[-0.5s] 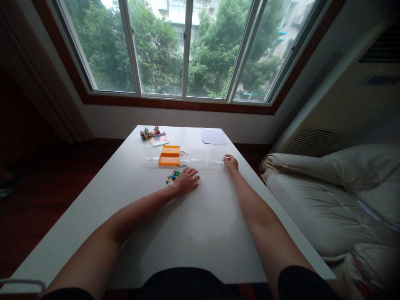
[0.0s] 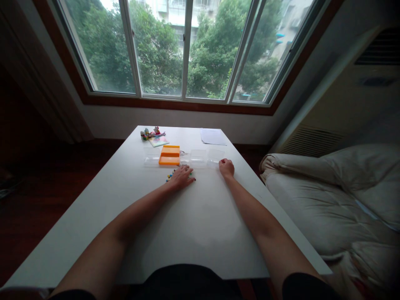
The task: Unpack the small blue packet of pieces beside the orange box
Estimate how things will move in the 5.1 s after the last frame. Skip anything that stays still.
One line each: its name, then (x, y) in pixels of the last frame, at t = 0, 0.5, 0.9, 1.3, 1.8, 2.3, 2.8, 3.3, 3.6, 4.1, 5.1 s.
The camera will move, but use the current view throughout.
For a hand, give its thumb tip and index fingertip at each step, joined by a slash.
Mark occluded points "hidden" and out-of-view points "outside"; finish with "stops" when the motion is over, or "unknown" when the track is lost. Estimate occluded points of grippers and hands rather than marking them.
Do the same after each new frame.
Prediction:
pile of small colorful pieces: (173, 176) (173, 175) (173, 175) (174, 175) (174, 175) (184, 174) (183, 173) (181, 173) (180, 173) (179, 170) (181, 170)
left hand: (195, 179)/(194, 171) (197, 180)/(196, 174) (196, 179)/(193, 170) (197, 178)/(194, 169) (198, 178)/(196, 175) (187, 180)/(186, 169) (183, 177)/(184, 170) (179, 180)/(181, 169) (176, 181)/(180, 169) (179, 175)/(181, 168) (179, 175)/(181, 167)
right hand: (222, 161)/(221, 162) (220, 161)/(218, 160) (220, 160)/(219, 160) (220, 161)/(218, 161) (221, 161)/(219, 161) (193, 173)/(190, 170) (187, 173)/(186, 171) (185, 182)/(183, 168) (182, 179)/(180, 168) (182, 175)/(181, 170) (188, 173)/(191, 170)

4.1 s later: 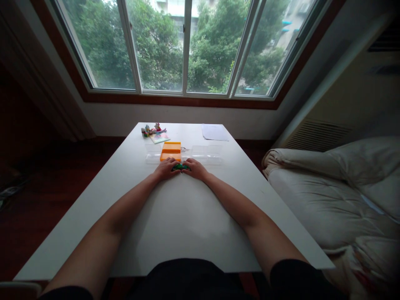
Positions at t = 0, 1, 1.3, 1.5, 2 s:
left hand: (180, 172)/(182, 165) (180, 171)/(183, 163) (174, 171)/(177, 162) (170, 174)/(170, 166) (168, 170)/(163, 172)
right hand: (184, 171)/(183, 166) (190, 169)/(192, 166) (192, 171)/(196, 171) (190, 171)/(193, 172) (194, 168)/(195, 168)

